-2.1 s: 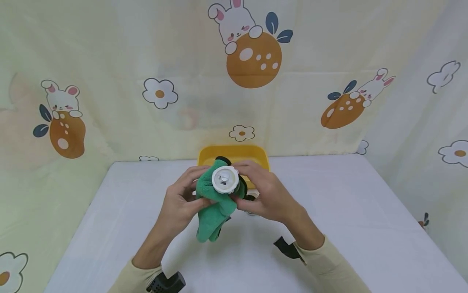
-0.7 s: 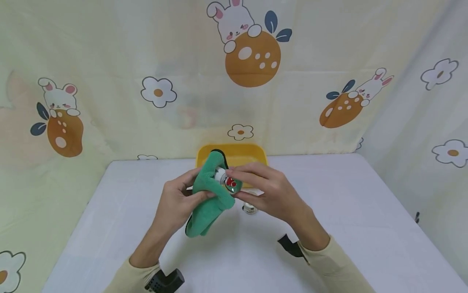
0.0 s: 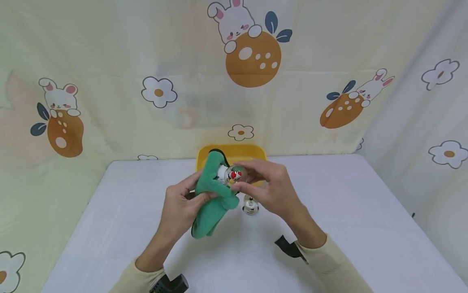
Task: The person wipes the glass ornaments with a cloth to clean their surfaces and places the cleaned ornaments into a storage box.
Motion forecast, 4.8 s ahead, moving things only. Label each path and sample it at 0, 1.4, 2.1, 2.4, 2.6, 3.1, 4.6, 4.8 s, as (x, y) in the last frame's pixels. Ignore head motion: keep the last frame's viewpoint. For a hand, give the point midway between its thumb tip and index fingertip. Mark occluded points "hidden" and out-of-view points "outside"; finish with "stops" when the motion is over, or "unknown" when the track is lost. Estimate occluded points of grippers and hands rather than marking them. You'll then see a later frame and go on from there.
green cleaning cloth: (212, 195) (210, 196) (209, 189) (209, 187) (209, 186) (207, 194) stops
left hand: (223, 180) (220, 179) (217, 178) (216, 176) (215, 175) (218, 177) (216, 173) (217, 174)
right hand: (241, 178) (241, 188) (238, 182) (238, 180) (237, 181) (238, 189) (235, 174) (234, 178)

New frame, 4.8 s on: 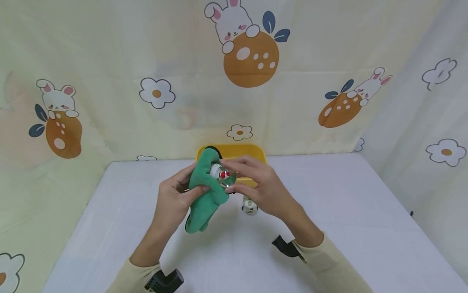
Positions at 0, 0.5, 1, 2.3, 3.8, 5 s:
green cleaning cloth: (206, 190) (206, 198) (208, 199) (170, 209) (158, 205) (211, 190)
snow globe with red figure: (224, 175) (223, 182) (224, 182) (215, 157) (217, 165) hidden
left hand: (215, 174) (215, 177) (217, 178) (179, 191) (166, 186) (219, 175)
right hand: (233, 178) (233, 187) (234, 185) (223, 155) (227, 158) (256, 200)

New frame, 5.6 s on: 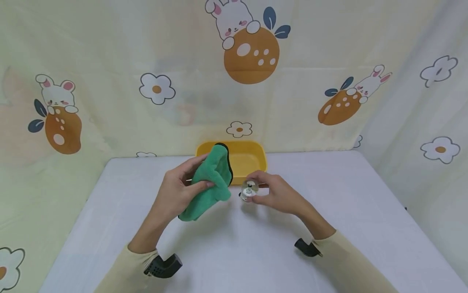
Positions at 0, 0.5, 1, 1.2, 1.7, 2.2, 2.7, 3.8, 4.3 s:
green cleaning cloth: (210, 182) (211, 181) (219, 186) (216, 184) (215, 187) (215, 187) (213, 184) (216, 189) (214, 189)
snow globe with green-white figure: (249, 191) (246, 176) (239, 173) (233, 170) (229, 172) stops
right hand: (253, 190) (244, 176) (240, 172) (240, 173) (240, 174) (238, 170) (239, 168) (241, 173) (237, 172)

